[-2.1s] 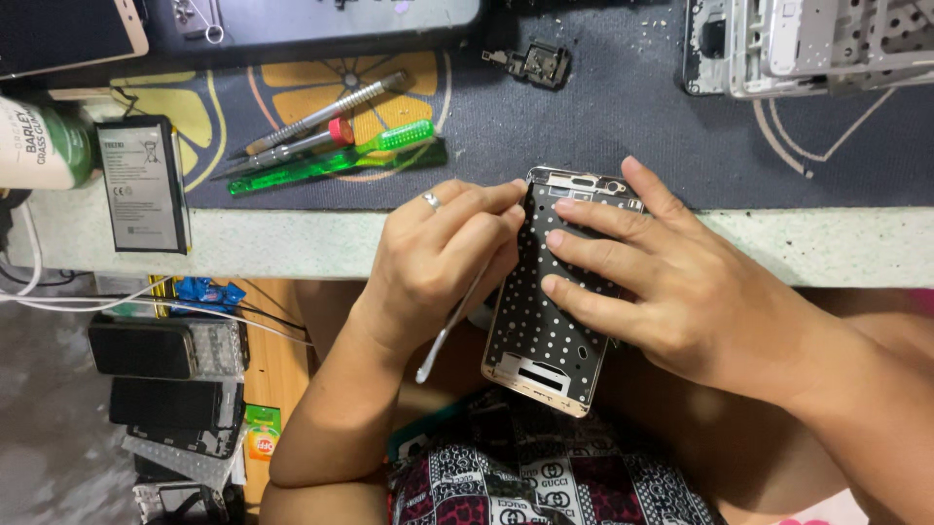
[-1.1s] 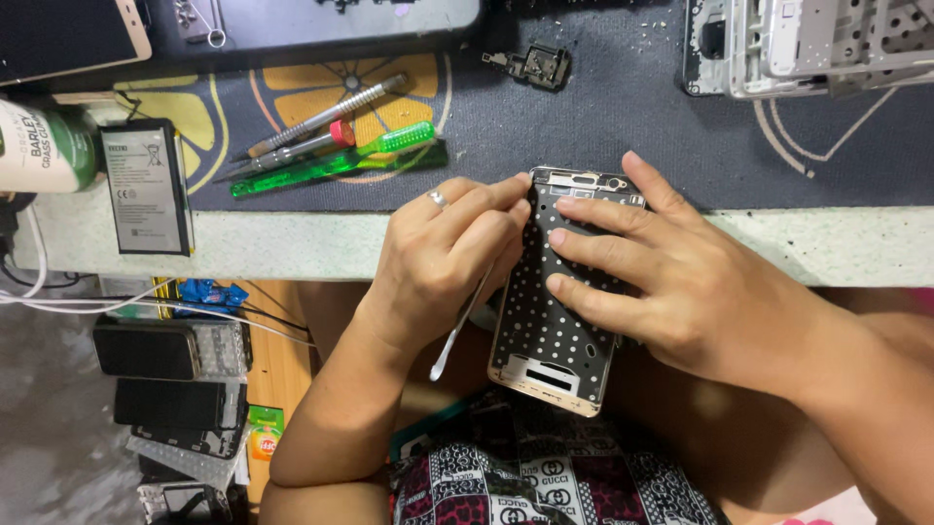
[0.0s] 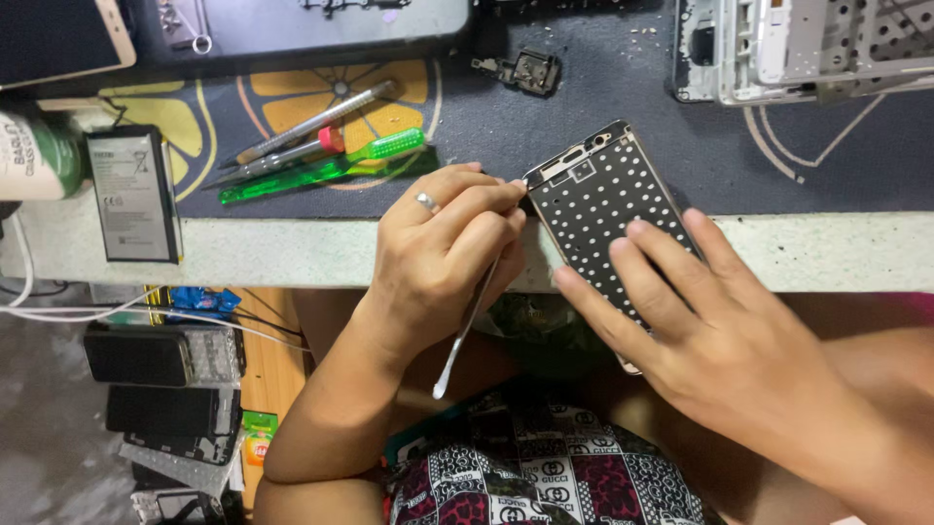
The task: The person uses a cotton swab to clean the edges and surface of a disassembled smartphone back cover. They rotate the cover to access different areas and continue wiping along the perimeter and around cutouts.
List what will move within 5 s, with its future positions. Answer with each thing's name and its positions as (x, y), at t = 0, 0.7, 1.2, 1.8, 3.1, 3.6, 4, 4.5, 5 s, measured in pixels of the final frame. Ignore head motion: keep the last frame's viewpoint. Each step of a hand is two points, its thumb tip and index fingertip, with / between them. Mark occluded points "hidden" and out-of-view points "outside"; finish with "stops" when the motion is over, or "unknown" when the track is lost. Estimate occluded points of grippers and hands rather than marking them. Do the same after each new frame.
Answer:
thin metal pry tool: (480, 295) (483, 287) (473, 292) (480, 294) (474, 297) (466, 295) (473, 297) (465, 290) (459, 290)

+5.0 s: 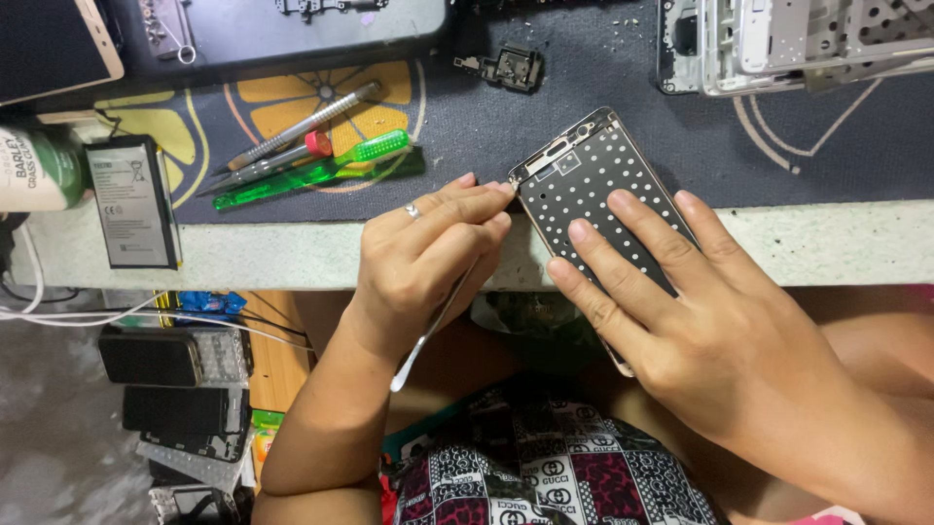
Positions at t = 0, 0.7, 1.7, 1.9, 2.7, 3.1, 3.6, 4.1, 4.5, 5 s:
black dotted smartphone frame: (613, 239) (613, 239) (619, 237) (614, 239) (616, 238) (618, 236) (616, 236) (596, 240) (580, 240) (593, 238)
thin metal pry tool: (455, 290) (458, 288) (452, 279) (457, 288) (452, 282) (457, 281) (464, 286) (427, 300) (453, 294) (497, 292)
left hand: (506, 223)/(496, 226) (507, 217)/(496, 228) (511, 214)/(495, 223) (509, 220)/(494, 229) (506, 211)/(494, 218) (509, 213)/(503, 208) (508, 203)/(494, 218) (475, 221)/(467, 220) (483, 223)/(483, 209) (505, 216)/(499, 191)
right hand: (623, 329)/(566, 263) (626, 328)/(566, 263) (623, 327)/(565, 261) (625, 327)/(567, 262) (627, 331)/(567, 261) (625, 326)/(566, 260) (628, 326)/(567, 260) (599, 328)/(545, 263) (558, 319)/(535, 251) (567, 320)/(546, 257)

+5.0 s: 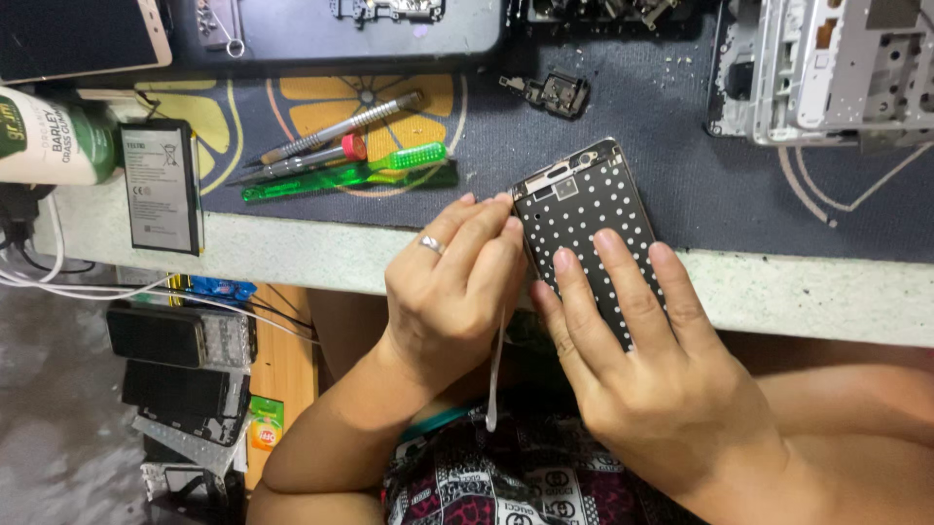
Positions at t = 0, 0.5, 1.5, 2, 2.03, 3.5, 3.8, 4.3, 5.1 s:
black dotted smartphone frame: (603, 271) (606, 270) (617, 255) stops
thin metal pry tool: (502, 318) (473, 306) (448, 286) (431, 285) (430, 286) (443, 282) (448, 284) (439, 283) (436, 284)
left hand: (516, 242)/(511, 218) (504, 238)/(504, 222) (503, 215)/(487, 226) (488, 225)/(471, 236) (489, 225)/(472, 235) (502, 212)/(486, 223) (499, 209)/(484, 223) (503, 224)/(487, 231) (503, 223)/(489, 231)
right hand: (570, 352)/(553, 286) (583, 349)/(553, 287) (622, 343)/(564, 278) (617, 339)/(566, 271) (619, 341)/(565, 271) (625, 355)/(565, 273) (624, 356)/(563, 273) (624, 355)/(563, 273) (616, 349)/(563, 274)

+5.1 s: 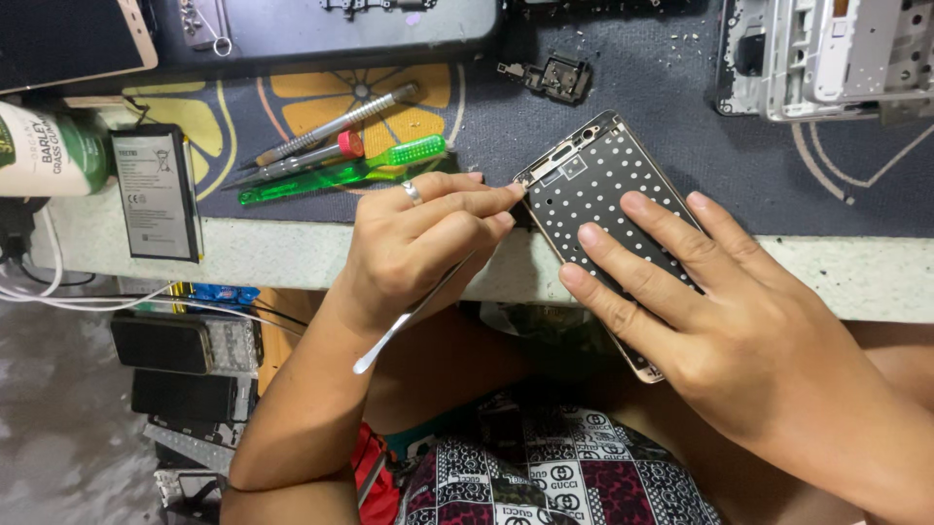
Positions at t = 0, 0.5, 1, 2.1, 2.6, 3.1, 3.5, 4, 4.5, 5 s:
thin metal pry tool: (441, 280) (445, 276) (442, 269) (447, 274) (454, 277) (457, 275) (455, 279) (463, 283) (463, 277) (451, 272)

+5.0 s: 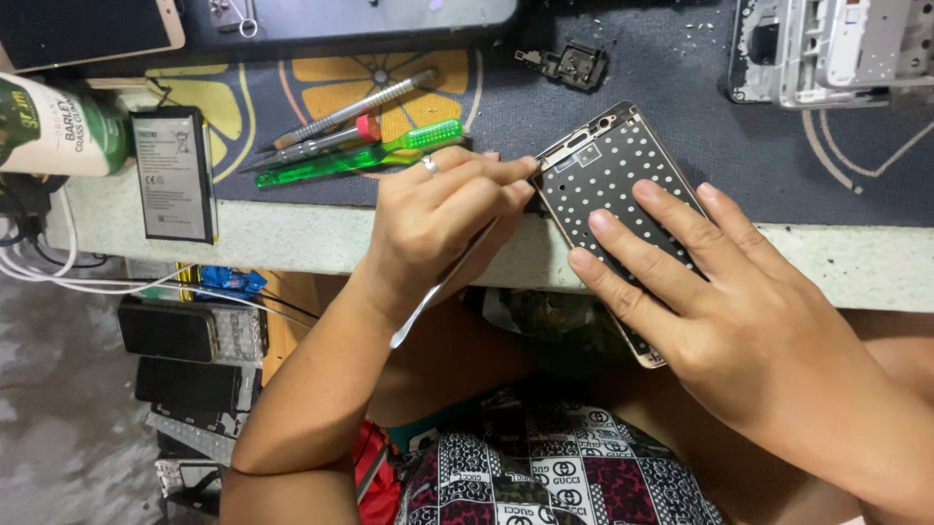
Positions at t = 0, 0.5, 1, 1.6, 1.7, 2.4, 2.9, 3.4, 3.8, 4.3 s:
left hand: (529, 191)/(515, 194) (530, 199)/(515, 203) (530, 187)/(515, 198) (535, 193)/(518, 200) (532, 195)/(509, 205) (531, 181)/(513, 198) (530, 180)/(509, 196) (529, 192)/(513, 203) (520, 195)/(503, 206) (520, 181)/(493, 198)

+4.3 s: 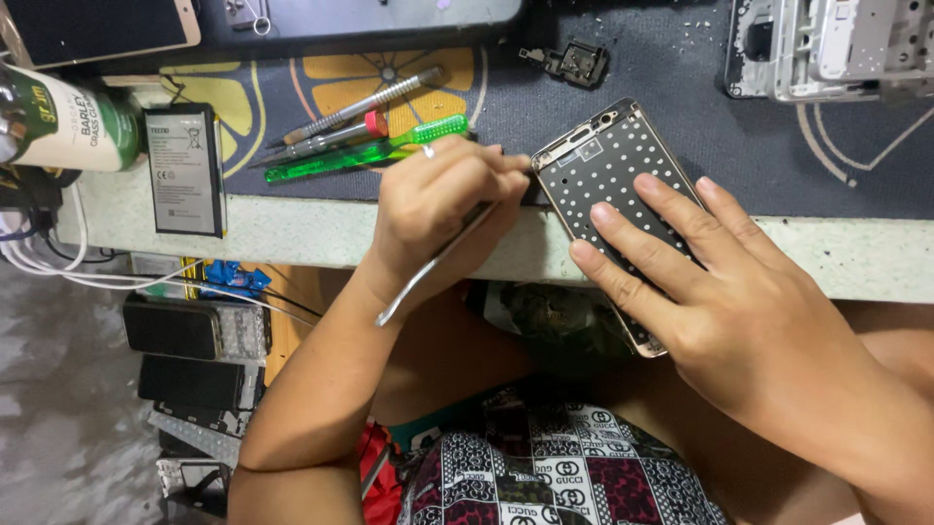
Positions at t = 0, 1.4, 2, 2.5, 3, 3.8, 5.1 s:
black dotted smartphone frame: (636, 225) (657, 216) (657, 210) (658, 209) (655, 208) (655, 210) (628, 228)
thin metal pry tool: (455, 244) (478, 270) (484, 258) (476, 252) (482, 266) (481, 258) (437, 280)
left hand: (526, 174)/(501, 190) (531, 195)/(510, 210) (535, 189)/(523, 194) (537, 183)/(519, 196) (536, 186)/(521, 196) (535, 182)/(517, 195) (494, 224)/(495, 209)
right hand: (648, 313)/(584, 242) (718, 286)/(608, 245) (716, 277)/(609, 243) (717, 275)/(609, 240) (717, 274)/(609, 242) (709, 275)/(609, 244) (574, 247)/(542, 177)

